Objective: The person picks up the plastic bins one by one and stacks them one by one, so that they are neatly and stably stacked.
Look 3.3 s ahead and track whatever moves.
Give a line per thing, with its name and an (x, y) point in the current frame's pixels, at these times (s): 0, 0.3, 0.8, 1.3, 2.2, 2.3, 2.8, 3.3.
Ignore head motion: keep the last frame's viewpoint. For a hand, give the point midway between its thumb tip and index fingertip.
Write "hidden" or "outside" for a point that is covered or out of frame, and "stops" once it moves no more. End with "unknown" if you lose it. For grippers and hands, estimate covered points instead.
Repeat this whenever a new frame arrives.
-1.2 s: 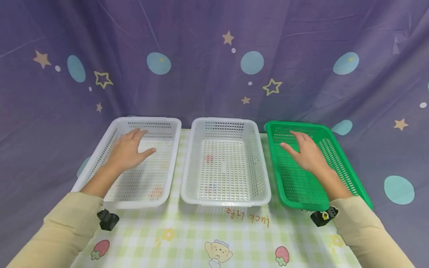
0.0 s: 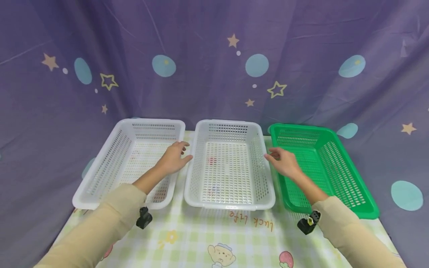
white perforated plastic bin: (229, 165) (229, 165) (229, 165) (229, 166) (230, 163) (230, 163) (236, 159) (248, 156)
left hand: (185, 150) (187, 151) (187, 157) (182, 162) (183, 151) (183, 151) (190, 146) (201, 141)
right hand: (262, 152) (262, 154) (260, 159) (261, 160) (265, 156) (265, 155) (273, 151) (287, 147)

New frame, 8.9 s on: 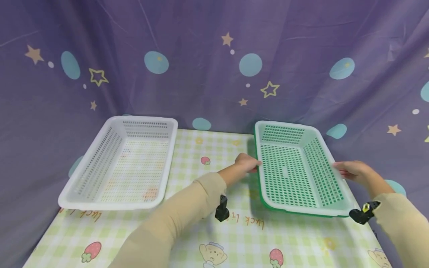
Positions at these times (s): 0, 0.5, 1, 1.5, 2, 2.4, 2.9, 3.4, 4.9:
white perforated plastic bin: (297, 169) (281, 167) (267, 165) (254, 164) (242, 163) (237, 163) (231, 163) stops
green perforated plastic bin: (297, 173) (281, 171) (267, 168) (254, 168) (242, 167) (237, 167) (231, 167) stops
left hand: (254, 163) (237, 159) (223, 158) (210, 158) (199, 159) (193, 159) (188, 159) (186, 159) (131, 141)

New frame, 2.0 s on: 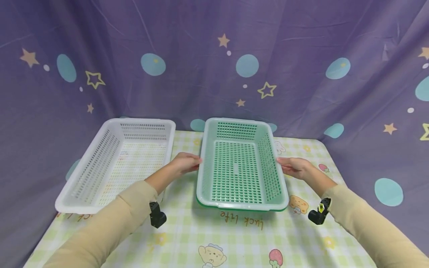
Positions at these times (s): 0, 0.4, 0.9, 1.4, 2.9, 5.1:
white perforated plastic bin: (240, 164) (235, 164) (230, 164) stops
green perforated plastic bin: (240, 167) (235, 167) (229, 168) stops
left hand: (197, 160) (191, 161) (186, 161) (184, 161) (128, 143) unknown
right hand: (271, 160) (267, 159) (262, 159) (260, 159) (241, 141) (163, 159)

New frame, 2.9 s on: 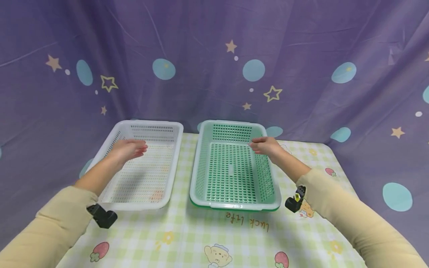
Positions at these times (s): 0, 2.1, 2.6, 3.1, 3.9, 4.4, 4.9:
white perforated plastic bin: (135, 164) (136, 165) (135, 163) (138, 162) (150, 155) (164, 150) (172, 146)
right hand: (246, 142) (171, 159) (170, 162) (177, 154) (194, 144) (207, 139) (216, 137)

